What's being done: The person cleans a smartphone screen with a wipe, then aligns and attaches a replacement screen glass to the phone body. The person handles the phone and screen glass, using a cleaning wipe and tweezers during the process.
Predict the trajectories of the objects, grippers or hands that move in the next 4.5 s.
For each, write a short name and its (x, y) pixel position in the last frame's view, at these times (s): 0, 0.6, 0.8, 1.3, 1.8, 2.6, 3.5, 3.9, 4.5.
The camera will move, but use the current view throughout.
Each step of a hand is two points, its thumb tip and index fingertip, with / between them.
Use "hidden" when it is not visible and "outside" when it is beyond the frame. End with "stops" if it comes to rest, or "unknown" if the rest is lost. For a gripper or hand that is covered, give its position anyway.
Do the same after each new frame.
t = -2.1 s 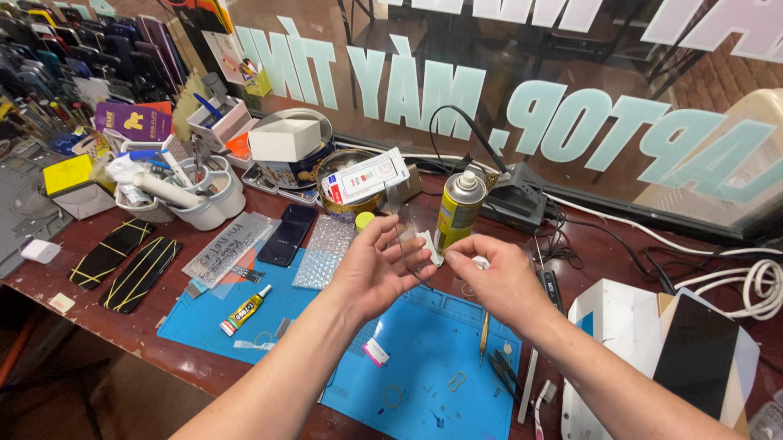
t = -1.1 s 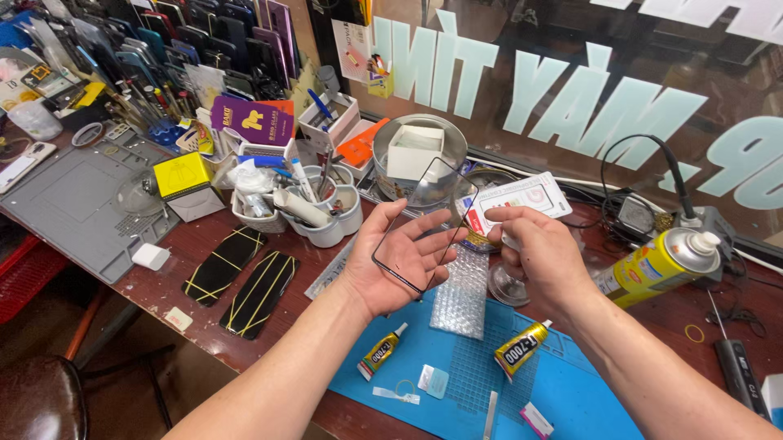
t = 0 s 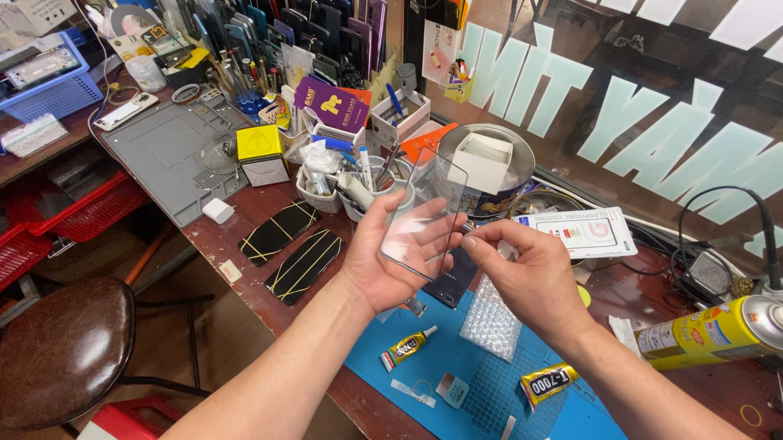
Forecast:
clear screen glass with black border: (425, 215) (448, 200) (455, 204) (462, 208) (462, 208) (463, 213) (501, 227) (544, 245) (624, 308)
white cleaning wipe: (507, 249) (512, 244) (517, 247) (525, 251) (521, 254) (554, 251) (577, 264) (602, 298) (686, 373)
left hand: (398, 191)/(441, 201) (426, 203)/(414, 183) (427, 204)/(419, 185) (433, 205)/(427, 188) (436, 202)/(428, 186) (436, 199)/(440, 186) (478, 210)/(482, 200) (519, 224)/(524, 214) (594, 287)/(596, 271)
right hand: (471, 246)/(469, 241) (476, 237)/(478, 229) (481, 241)/(481, 236) (488, 238)/(480, 242) (489, 253)/(478, 251) (525, 247)/(514, 239) (548, 252)/(533, 247) (577, 279)/(556, 282) (647, 344)/(637, 337)

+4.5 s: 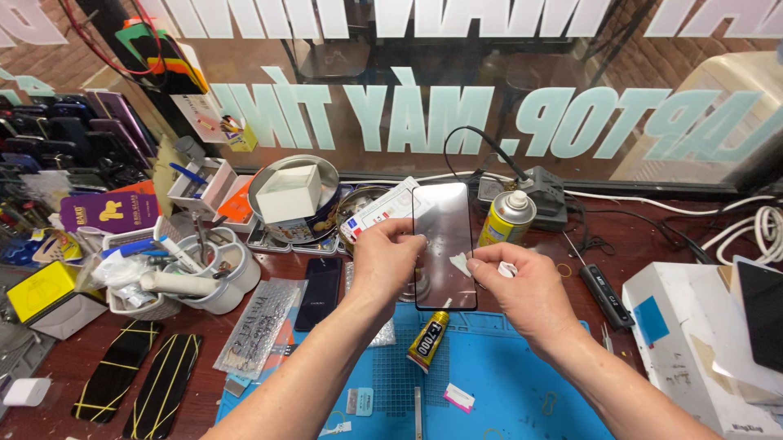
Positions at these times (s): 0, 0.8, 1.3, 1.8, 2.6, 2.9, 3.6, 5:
clear screen glass with black border: (444, 247) (491, 291) (535, 309) (478, 320) (469, 349) stops
white cleaning wipe: (507, 269) (584, 308) (740, 319) outside (781, 292) (751, 272) hidden outside
yellow spray can: (505, 221) (505, 221) (505, 221) (505, 221) (512, 233) (560, 229) (601, 240) (589, 247)
left hand: (423, 242)/(423, 227) (520, 264)/(487, 250) (571, 285)/(523, 262) (476, 325)/(476, 305) (507, 238)/(459, 187) (555, 219)/(507, 193) (609, 251)/(569, 222) (597, 243)/(529, 214)
right hand: (473, 264)/(469, 262) (571, 294)/(557, 271) (737, 306)/(715, 291) outside/(768, 302) outside (769, 274)/(751, 264) (611, 232)/(610, 222) outside

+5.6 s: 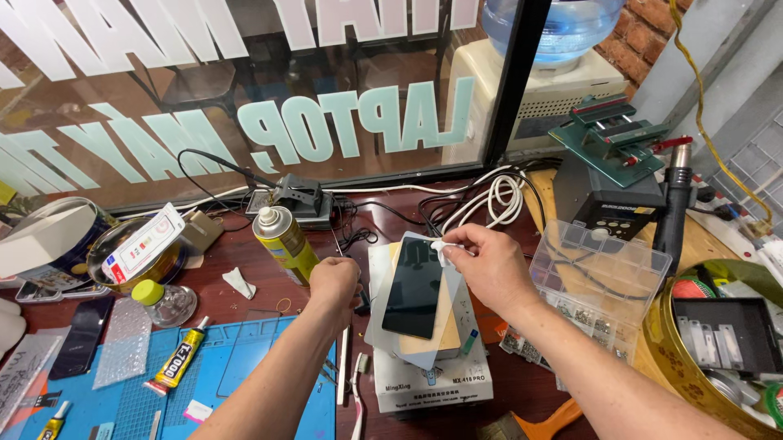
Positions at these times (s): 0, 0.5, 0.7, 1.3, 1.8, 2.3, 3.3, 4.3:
white cleaning wipe: (442, 249) (421, 303) (430, 262) (417, 255) (414, 286) (401, 320) (412, 282) (414, 335)
left hand: (355, 272)/(357, 267) (400, 300)/(387, 290) (402, 311)/(397, 309) (404, 313)/(406, 311) (395, 278)/(405, 308) (391, 274)/(403, 303) (390, 283)/(403, 310) (393, 292)/(404, 309)
right hand: (446, 250)/(445, 242) (424, 301)/(424, 295) (435, 263)/(431, 260) (425, 261)/(421, 257) (418, 285)/(413, 282) (405, 321)/(402, 317) (412, 277)/(410, 276) (422, 338)/(413, 332)

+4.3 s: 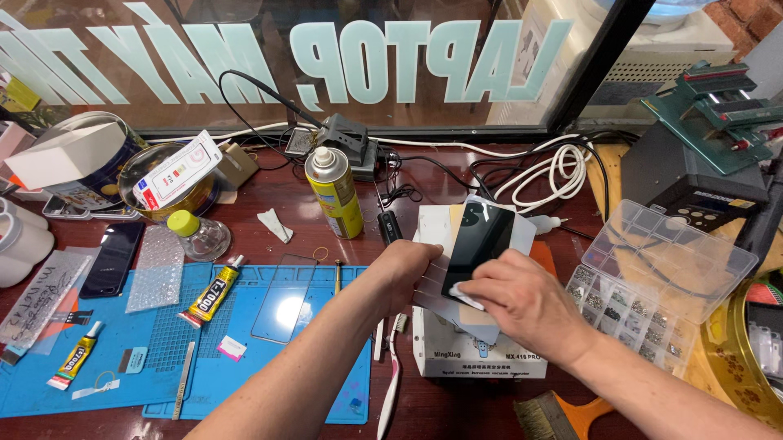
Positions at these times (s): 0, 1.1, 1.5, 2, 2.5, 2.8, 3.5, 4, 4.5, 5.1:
white cleaning wipe: (465, 296) (477, 247) (491, 250) (474, 205) (480, 203) (474, 276) (482, 294) (465, 295) (462, 271) (486, 294)
left hand: (438, 249)/(447, 268) (398, 270)/(391, 273) (401, 292)/(397, 284) (438, 293)/(436, 294) (432, 303)/(432, 290) (432, 304)/(431, 292) (423, 296)/(425, 296) (414, 304)/(411, 301) (412, 307)/(413, 301) (428, 270)/(428, 265)
right hand: (473, 300)/(464, 293) (482, 247)/(475, 242) (495, 251)/(489, 249) (481, 204)/(476, 203) (487, 203)/(484, 201) (483, 282)/(480, 274) (492, 295)/(482, 286) (475, 295)/(469, 287) (468, 269)/(462, 265) (495, 292)/(482, 286)

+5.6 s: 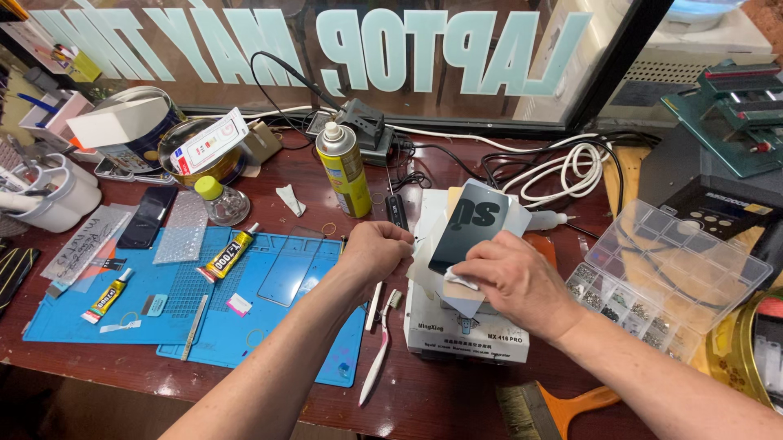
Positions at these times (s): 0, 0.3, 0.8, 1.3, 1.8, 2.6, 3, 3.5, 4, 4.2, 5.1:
clear screen glass with black border: (290, 266) (290, 266) (290, 266) (290, 266) (290, 266) (299, 256) (265, 196) (253, 146) (243, 161) (223, 162) (270, 190)
white cleaning wipe: (460, 277) (479, 209) (466, 205) (454, 257) (498, 142) (361, 279) (353, 279) stops
left hand: (410, 249)/(412, 244) (409, 252)/(412, 247) (410, 257)/(412, 254) (392, 262)/(394, 259) (327, 273)/(327, 269) (311, 277)/(284, 257) (272, 185)/(288, 196) (171, 139)/(248, 134) (178, 137)/(272, 128) (178, 138)/(269, 128) (216, 156)/(302, 153)
right hand: (467, 277)/(458, 273) (482, 213)/(478, 210) (470, 206)/(467, 203) (467, 262)/(462, 256) (505, 138)/(504, 133) (374, 275)/(382, 267) (293, 213)/(300, 210) (307, 177)/(300, 179) (257, 219)/(253, 200) (250, 244)/(238, 218) (298, 120)/(300, 74)

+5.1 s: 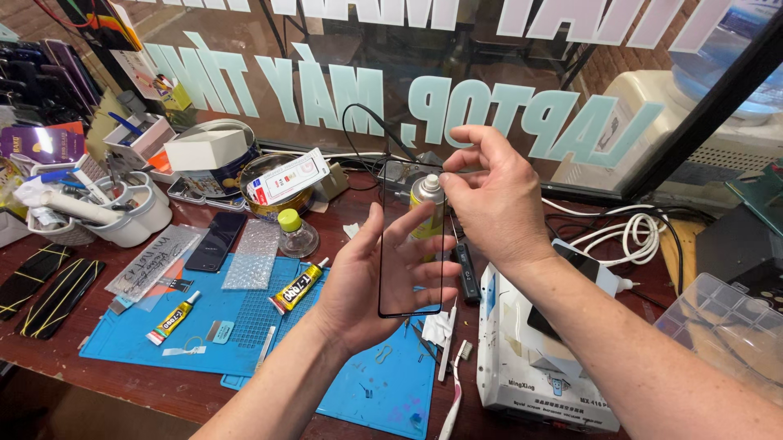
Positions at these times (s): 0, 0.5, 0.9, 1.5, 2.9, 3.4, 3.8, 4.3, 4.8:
clear screen glass with black border: (412, 238) (421, 238) (424, 238) (422, 239) (431, 237) (426, 239) (425, 240) (432, 236) (432, 236)
left hand: (372, 201)/(436, 205) (383, 202)/(443, 206) (391, 204)/(445, 207) (391, 203)/(444, 207) (400, 201)/(451, 205) (399, 205)/(449, 211) (399, 206)/(447, 213) (402, 202)/(449, 205) (408, 206)/(450, 209)
right hand: (445, 176)/(454, 137) (451, 177)/(457, 142) (453, 179)/(462, 138) (451, 180)/(457, 135) (459, 181)/(475, 137) (457, 186)/(467, 140) (456, 188)/(464, 139) (459, 181)/(477, 136) (460, 187)/(478, 144)

